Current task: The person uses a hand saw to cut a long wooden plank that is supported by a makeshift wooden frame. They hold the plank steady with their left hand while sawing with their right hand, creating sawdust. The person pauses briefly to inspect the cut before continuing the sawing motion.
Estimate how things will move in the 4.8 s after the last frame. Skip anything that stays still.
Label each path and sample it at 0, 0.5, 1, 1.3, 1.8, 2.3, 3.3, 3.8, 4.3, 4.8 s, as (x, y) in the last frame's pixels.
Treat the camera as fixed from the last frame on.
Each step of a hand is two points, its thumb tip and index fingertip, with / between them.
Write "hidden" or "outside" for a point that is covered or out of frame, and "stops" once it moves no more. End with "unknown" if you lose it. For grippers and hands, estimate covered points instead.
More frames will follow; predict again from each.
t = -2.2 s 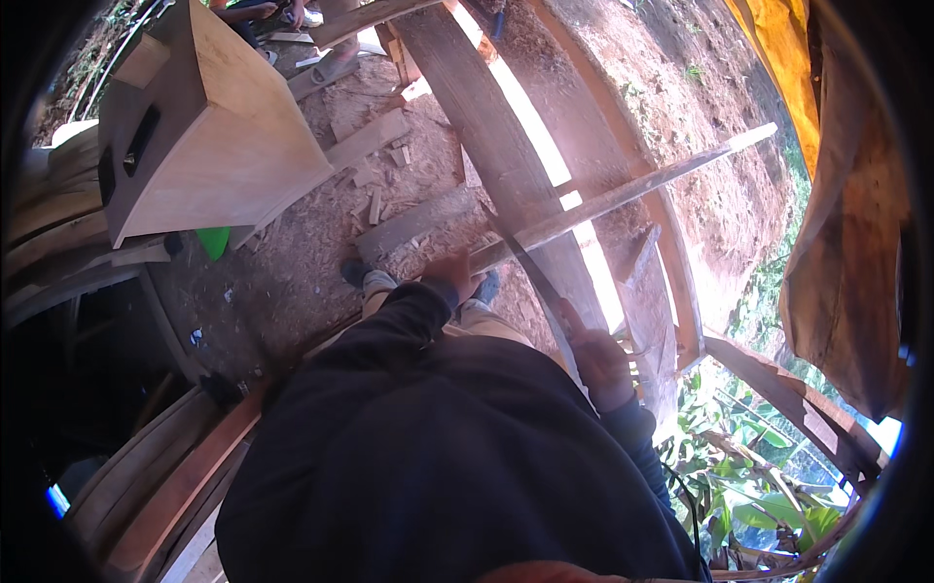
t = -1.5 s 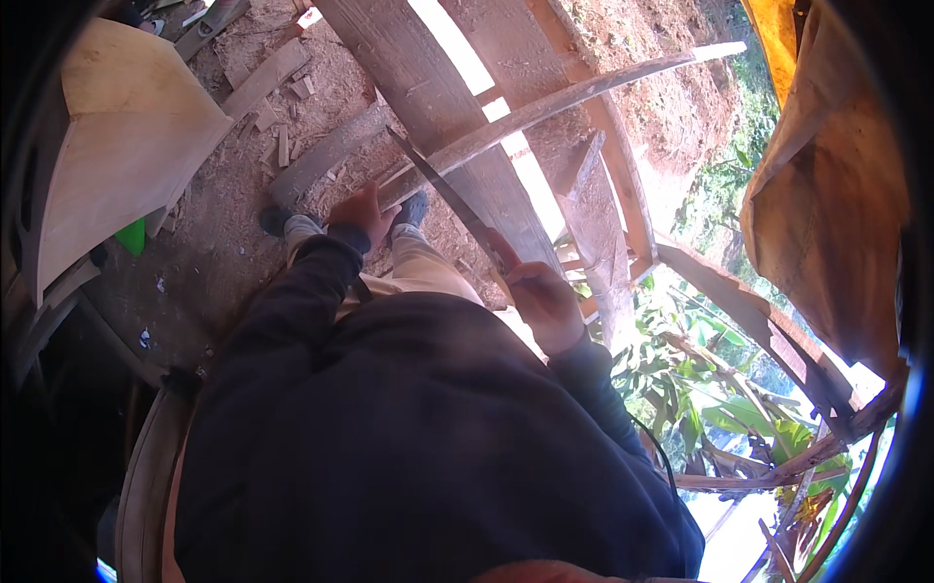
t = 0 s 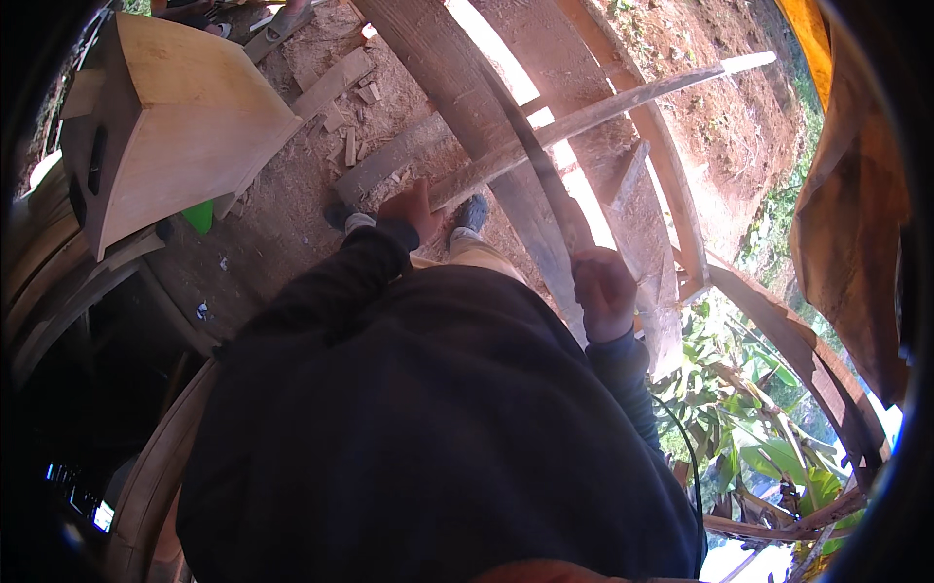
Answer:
hand saw with wooden handle: (549, 178) (626, 167) (668, 164) (650, 143) (704, 112) (702, 108) (703, 63) (700, 44) (672, 59) (625, 87)
long narrow wooden plank: (598, 112) (621, 101) (620, 103) (618, 103) (616, 102) (620, 103) (602, 69) (593, 50) (599, 38) (604, 37)
left hand: (444, 207)/(423, 188) (466, 156)/(446, 137) (469, 163)/(446, 143) (468, 168)/(446, 150) (466, 164)/(445, 148) (466, 183)/(463, 151) (488, 141)/(483, 94) (490, 110)/(466, 58) (493, 101)/(467, 57) (474, 79)/(438, 54)
right hand: (584, 271)/(577, 259) (647, 259)/(643, 247) (660, 206)/(658, 201) (652, 199)/(649, 185) (651, 106)/(664, 106) (643, 91)/(669, 98) (653, 46)/(677, 51) (647, 25)/(670, 29) (671, 44)/(680, 46) (645, 169)/(652, 130)

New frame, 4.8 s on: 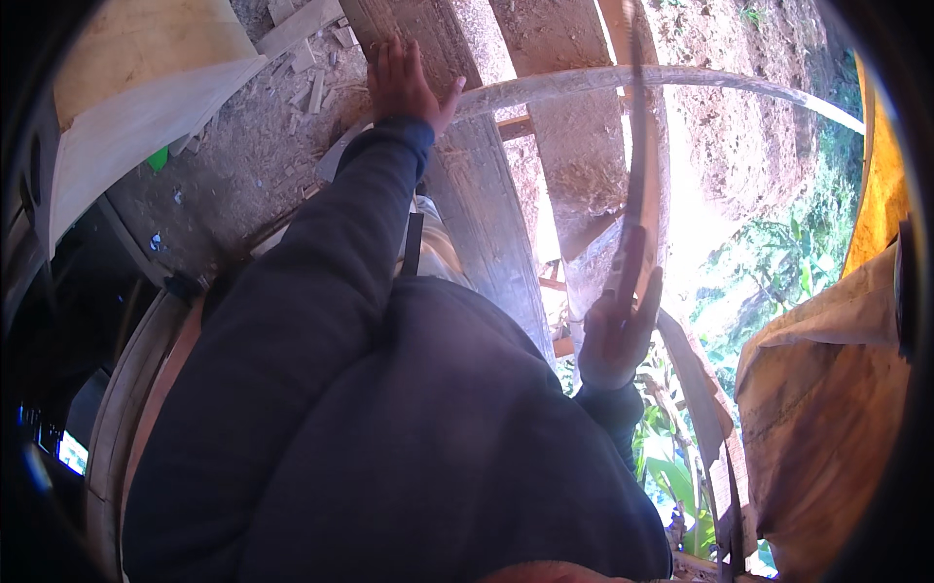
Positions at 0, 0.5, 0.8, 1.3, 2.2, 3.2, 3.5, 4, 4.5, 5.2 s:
hand saw with wooden handle: (636, 182) (527, 181) (541, 186) (546, 189) (543, 193) (521, 113) (526, 146) (518, 237) (505, 83) (503, 75)
right hand: (610, 298)/(641, 254) (546, 294)/(547, 230) (570, 293)/(570, 238) (572, 310)/(584, 259) (579, 302)/(572, 250) (547, 205)/(544, 191) (543, 251)/(547, 239) (498, 338)/(500, 328) (511, 156)/(520, 150) (523, 147)/(518, 141)

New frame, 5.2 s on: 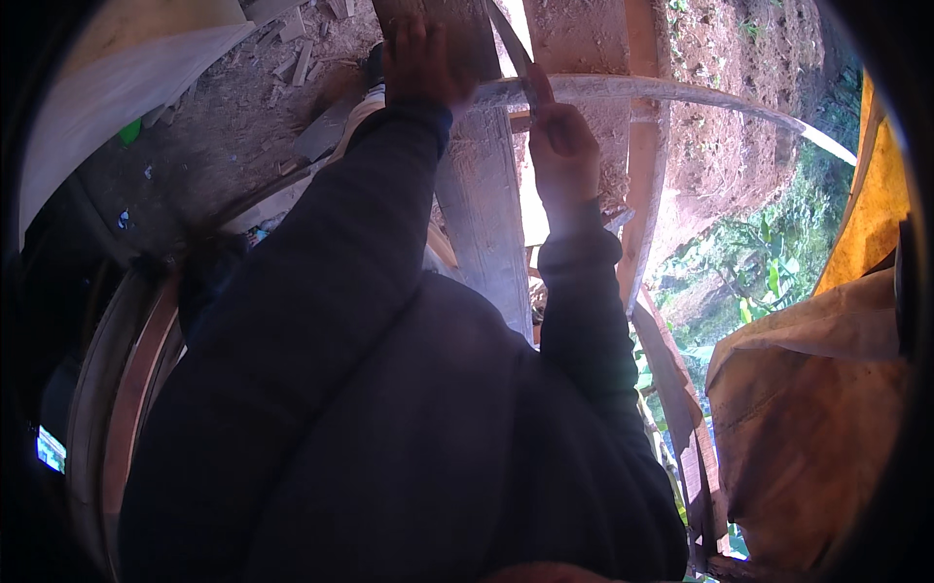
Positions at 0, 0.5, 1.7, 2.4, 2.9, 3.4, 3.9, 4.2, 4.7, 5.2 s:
hand saw with wooden handle: (527, 70) (545, 138) (555, 183) (551, 153) (557, 193) (537, 131) (509, 55) (556, 168) (542, 142) (519, 77)
right hand: (538, 144)/(536, 138) (557, 225)/(557, 221) (571, 290)/(573, 286) (568, 236)/(565, 232) (575, 302)/(571, 298) (551, 223)/(548, 215) (528, 116)/(525, 110) (572, 272)/(571, 265) (563, 224)/(553, 215) (545, 146)/(538, 136)

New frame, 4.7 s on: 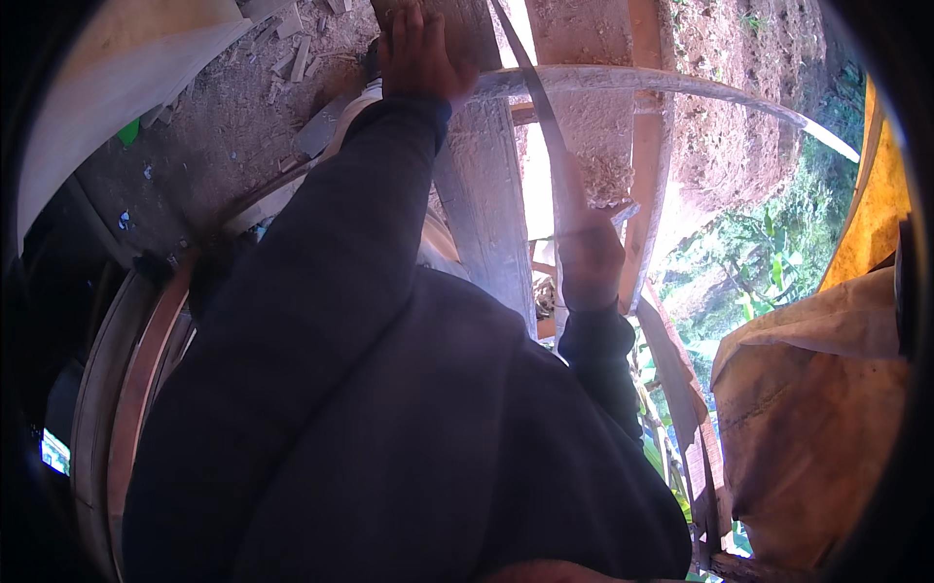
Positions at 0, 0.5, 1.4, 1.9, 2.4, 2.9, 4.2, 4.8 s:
hand saw with wooden handle: (552, 138) (529, 71) (550, 137) (558, 146) (535, 88) (516, 28) (547, 108) (536, 60)
right hand: (571, 223)/(561, 214) (554, 143)/(547, 132) (573, 230)/(566, 227) (578, 250)/(573, 244) (563, 163)/(558, 155) (539, 75)/(534, 62) (563, 166)/(558, 153) (542, 114)/(538, 100)

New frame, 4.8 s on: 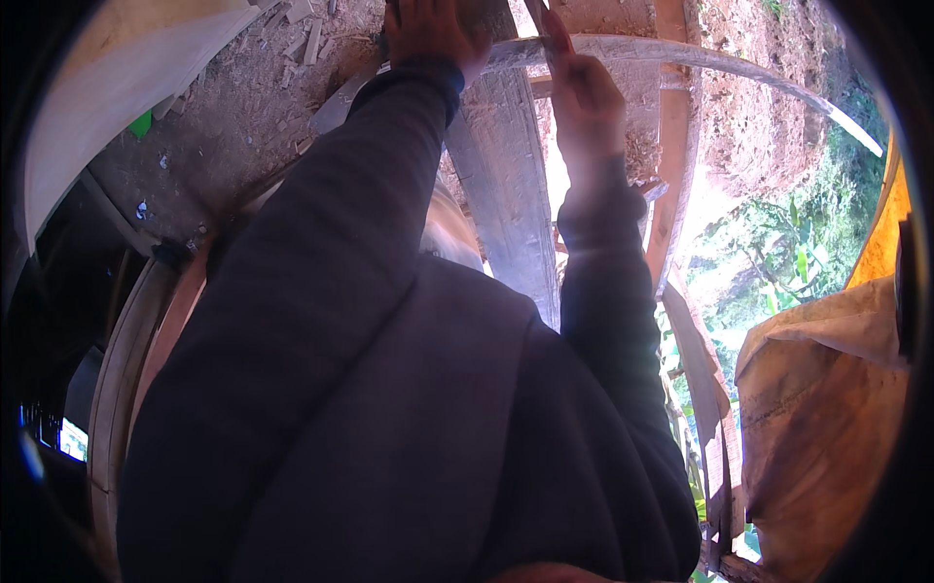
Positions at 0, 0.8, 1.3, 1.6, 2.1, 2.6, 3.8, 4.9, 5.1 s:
hand saw with wooden handle: (549, 26) (588, 149) (547, 51) (573, 87) (585, 157) (553, 82) (559, 92) (548, 34) (579, 151)
long narrow wooden plank: (676, 52) (676, 53) (661, 41) (698, 64) (689, 49) (686, 48) (684, 47) (695, 58) (692, 52)
left hand: (475, 29)/outside (468, 29)/outside (462, 31)/outside (494, 45)/outside (475, 40)/outside (466, 32)/outside (464, 29)/outside (479, 35)/outside (469, 37)/outside
right hand: (558, 83)/(553, 68) (604, 251)/(601, 245) (576, 123)/(569, 114) (593, 182)/(587, 170) (602, 268)/(596, 262) (574, 181)/(566, 176) (575, 200)/(572, 195) (562, 111)/(558, 99) (593, 271)/(589, 269)

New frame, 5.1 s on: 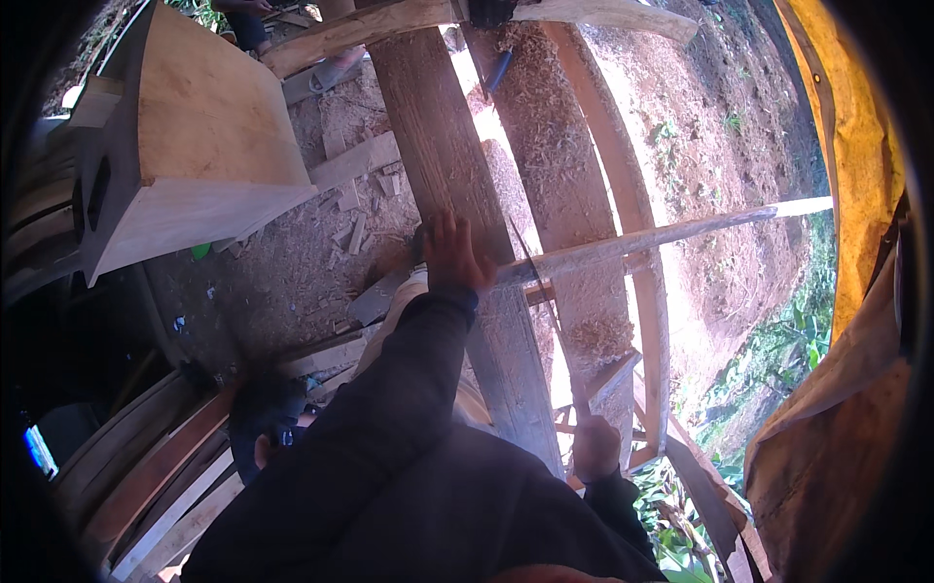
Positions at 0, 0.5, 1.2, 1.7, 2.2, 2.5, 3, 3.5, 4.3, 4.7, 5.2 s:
hand saw with wooden handle: (563, 343) (544, 293) (530, 239) (544, 289) (567, 358) (530, 236) (535, 240) (546, 293) (528, 241) (541, 285) (561, 345)
left hand: (484, 257)/(464, 219) (483, 246)/(462, 208) (487, 254)/(467, 215) (481, 238)/(469, 206) (483, 245)/(470, 213) (486, 246)/(472, 216) (490, 246)/(478, 212) (480, 242)/(468, 211) stops
right hand: (579, 433)/(575, 431) (559, 365)/(552, 364) (538, 294)/(533, 286) (561, 363)/(551, 357) (586, 444)/(579, 443) (540, 290)/(536, 286) (545, 292)/(542, 286) (564, 371)/(559, 368) (537, 299)/(533, 289) (560, 358)/(552, 354) (575, 428)/(565, 427)

